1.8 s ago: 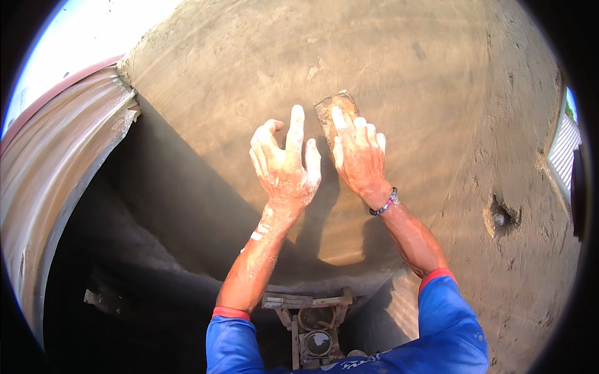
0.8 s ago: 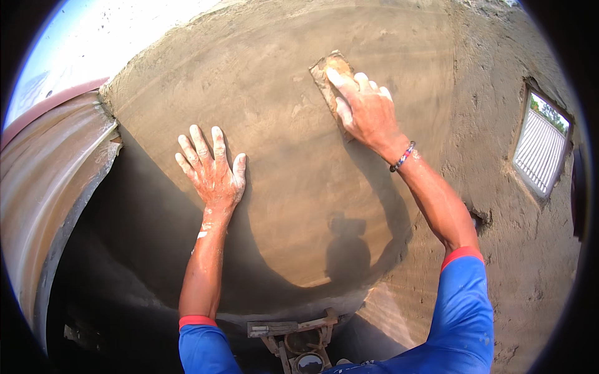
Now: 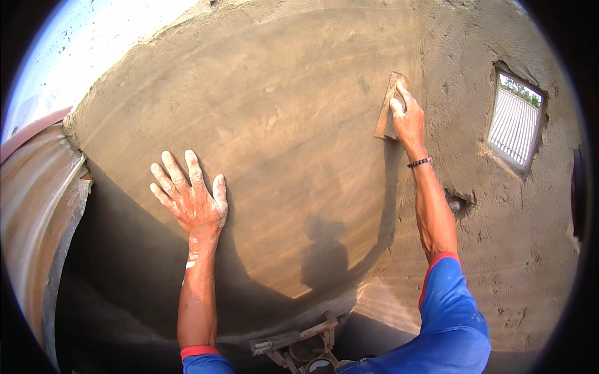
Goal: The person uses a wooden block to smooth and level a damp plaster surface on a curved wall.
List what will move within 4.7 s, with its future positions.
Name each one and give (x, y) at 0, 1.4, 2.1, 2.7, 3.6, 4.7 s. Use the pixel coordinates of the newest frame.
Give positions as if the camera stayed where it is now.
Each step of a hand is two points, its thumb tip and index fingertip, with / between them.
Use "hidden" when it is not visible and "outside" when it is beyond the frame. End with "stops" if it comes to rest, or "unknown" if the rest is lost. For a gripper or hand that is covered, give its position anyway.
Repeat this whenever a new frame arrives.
wooden plastering float: (391, 108) (267, 98) (194, 82) (149, 137) (168, 193) (153, 145)
left hand: (217, 176)/(188, 151) (159, 193)/(121, 186) (174, 279)/(140, 274) (216, 305)/(186, 299) (251, 338)/(227, 331) (277, 339)/(261, 333)
right hand: (393, 100)/(399, 84) (257, 111)/(238, 88) (184, 84)/(172, 60) (145, 140)/(125, 118) (171, 199)/(143, 192) (156, 154)/(133, 143)

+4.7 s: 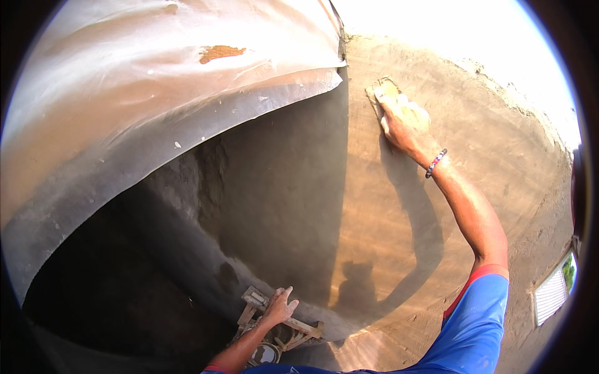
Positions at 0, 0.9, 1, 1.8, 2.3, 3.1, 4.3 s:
wooden plastering float: (391, 108) (367, 86) (374, 92) (373, 80) (348, 134) (344, 115) (406, 142)
left hand: (296, 303)/(289, 288) (299, 300)/(291, 287) (297, 302)/(290, 289) (289, 317)/(282, 306) (279, 327)/(273, 318) unknown
right hand: (388, 115)/(379, 93) (364, 89)/(357, 70) (372, 91)/(364, 72) (370, 76)/(360, 58) (349, 139)/(340, 117) (341, 123)/(333, 103) (414, 143)/(411, 122)

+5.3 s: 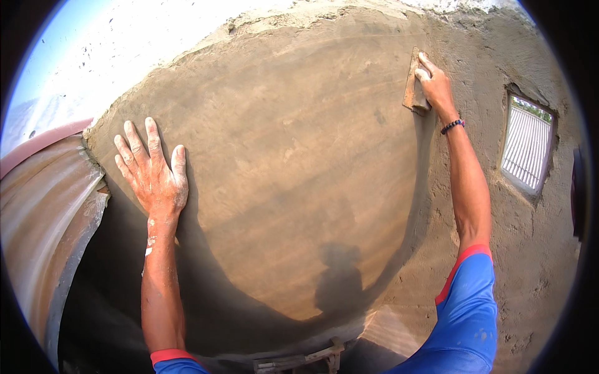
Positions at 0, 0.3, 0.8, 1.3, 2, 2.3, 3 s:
wooden plastering float: (416, 82) (367, 100) (354, 84) (401, 144) (412, 137) (341, 258) (331, 228)
right hand: (414, 73)/(415, 57) (370, 92)/(367, 68) (356, 75)/(349, 51) (404, 134)/(408, 115) (414, 110)/(416, 94) (339, 259)/(342, 238) (327, 232)/(324, 208)

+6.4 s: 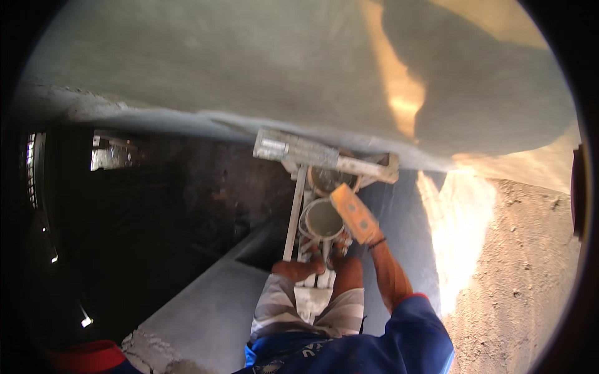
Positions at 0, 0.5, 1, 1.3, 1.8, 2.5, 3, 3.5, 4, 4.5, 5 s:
wooden plastering float: (355, 214) (563, 247) hidden hidden hidden hidden hidden hidden hidden hidden hidden

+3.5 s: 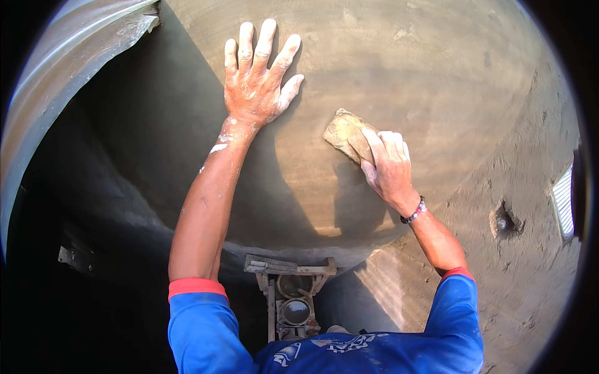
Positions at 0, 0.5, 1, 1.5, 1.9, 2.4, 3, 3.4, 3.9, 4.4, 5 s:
wooden plastering float: (356, 142) (386, 122) (359, 129) (401, 106) (371, 113) (309, 137) (365, 113) (402, 92) (379, 104) (342, 156) (410, 129)
right hand: (362, 168)/(362, 137) (379, 139)/(394, 115) (357, 156)/(365, 124) (389, 121)/(405, 97) (366, 140)/(368, 107) (320, 153)/(324, 126) (360, 137)/(368, 108) (394, 110)/(408, 87) (373, 125)/(383, 95) (341, 161)/(339, 136) (400, 137)/(411, 114)

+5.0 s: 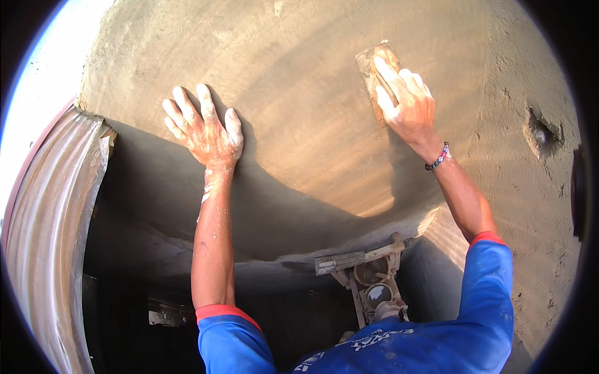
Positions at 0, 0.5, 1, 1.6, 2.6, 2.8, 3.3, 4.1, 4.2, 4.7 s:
wooden plastering float: (382, 82) (322, 135) (322, 188) (376, 127) (398, 103) (394, 98) outside (363, 126) (405, 101) (378, 41)
left hand: (232, 107)/(201, 83) (233, 108)/(205, 82) (234, 108)/(207, 81) (241, 114)/(211, 88) (317, 65)/(289, 26) (299, 47)/(269, 9) (264, 39)/(223, 12) (238, 19)/outside stops
right hand: (378, 95)/(371, 67) (326, 157)/(301, 133) (330, 192)/(307, 181) (379, 131)/(366, 108) (397, 113)/(386, 86) (394, 110)/(379, 84) outside (366, 140)/(359, 114) (407, 114)/(406, 87) (388, 63)/(381, 30)

